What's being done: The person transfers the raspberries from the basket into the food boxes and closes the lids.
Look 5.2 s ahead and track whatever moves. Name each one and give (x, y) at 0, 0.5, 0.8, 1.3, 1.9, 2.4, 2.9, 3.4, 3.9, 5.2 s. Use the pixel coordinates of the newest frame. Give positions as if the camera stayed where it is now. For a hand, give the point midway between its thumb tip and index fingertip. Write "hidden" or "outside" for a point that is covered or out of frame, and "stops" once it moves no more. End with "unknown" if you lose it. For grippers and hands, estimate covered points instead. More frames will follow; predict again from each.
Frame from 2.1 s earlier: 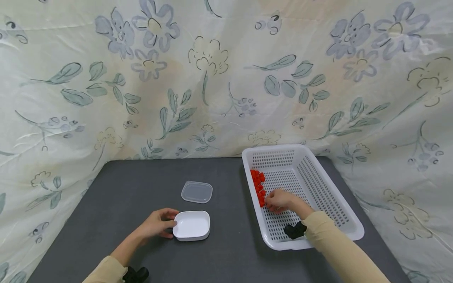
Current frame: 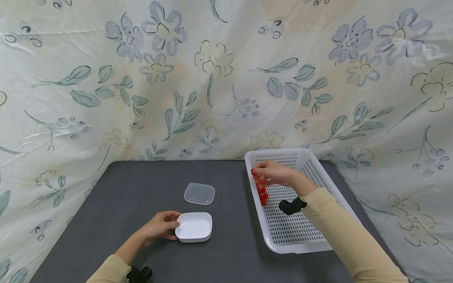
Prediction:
red raspberry: (253, 172) (229, 179) (220, 186) (203, 203) (190, 215) (186, 224) (183, 231) stops
right hand: (256, 174) (229, 179) (219, 188) (201, 206) (190, 218) (186, 227) (187, 223) (195, 201) (218, 175) (270, 187)

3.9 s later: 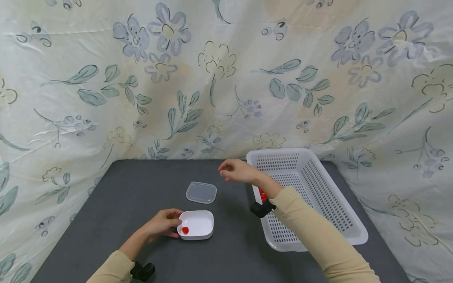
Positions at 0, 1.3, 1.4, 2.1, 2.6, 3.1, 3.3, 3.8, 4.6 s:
red raspberry: (265, 200) (265, 200) (265, 200) (265, 200) (265, 200) (265, 201) (265, 201) (267, 188) (254, 176)
right hand: (221, 173) (272, 186) (273, 190) (272, 199) (267, 200) (265, 201) (265, 199) (268, 186) (254, 175)

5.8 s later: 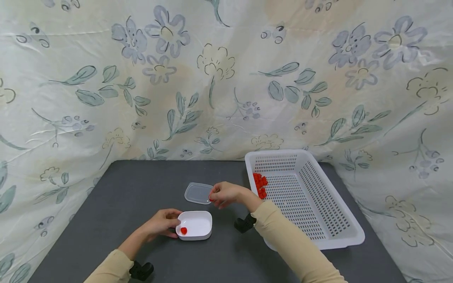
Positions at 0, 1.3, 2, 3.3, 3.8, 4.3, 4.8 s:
red raspberry: (211, 198) (191, 228) (201, 233) stops
right hand: (210, 199) (189, 229) (188, 218) (254, 168) (267, 182) (272, 192) (271, 199)

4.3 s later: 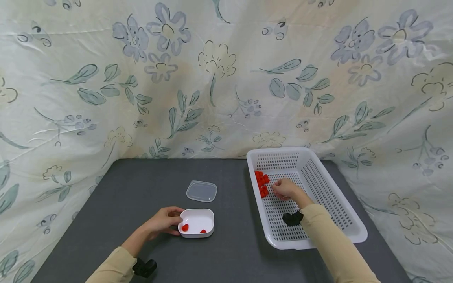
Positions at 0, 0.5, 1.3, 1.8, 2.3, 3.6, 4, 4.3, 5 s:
red raspberry: (266, 193) (266, 193) (266, 193) (265, 194) (265, 196) (268, 178) (259, 174) (250, 174) (221, 185)
right hand: (274, 190) (273, 196) (270, 195) (267, 196) (266, 195) (267, 175) (260, 173) (250, 173) (220, 184)

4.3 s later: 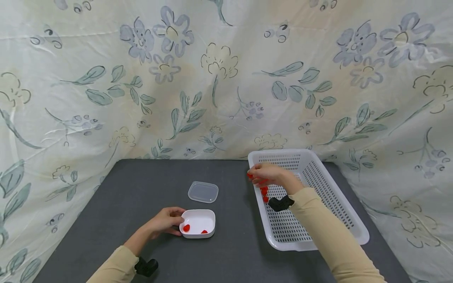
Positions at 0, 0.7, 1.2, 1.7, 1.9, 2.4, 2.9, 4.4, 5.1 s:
red raspberry: (251, 176) (222, 187) (210, 197) (199, 209) (195, 214) (193, 222) (191, 226) (192, 230) (192, 230)
right hand: (251, 175) (221, 186) (208, 197) (197, 210) (194, 215) (190, 221) (191, 224) (232, 168) (262, 169)

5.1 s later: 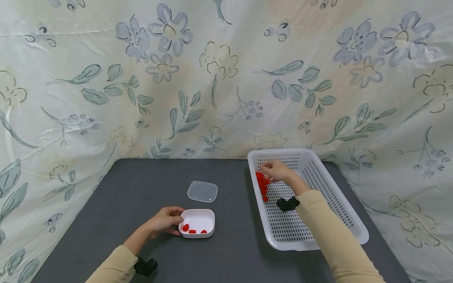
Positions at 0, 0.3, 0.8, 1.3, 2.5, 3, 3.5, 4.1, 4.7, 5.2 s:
red raspberry: (265, 199) (265, 199) (265, 199) (265, 199) (266, 198) (268, 184) (259, 176) (237, 180) (215, 191) (201, 203)
right hand: (263, 169) (267, 179) (271, 194) (269, 196) (266, 195) (268, 181) (260, 174) (237, 178) (214, 190) (200, 203)

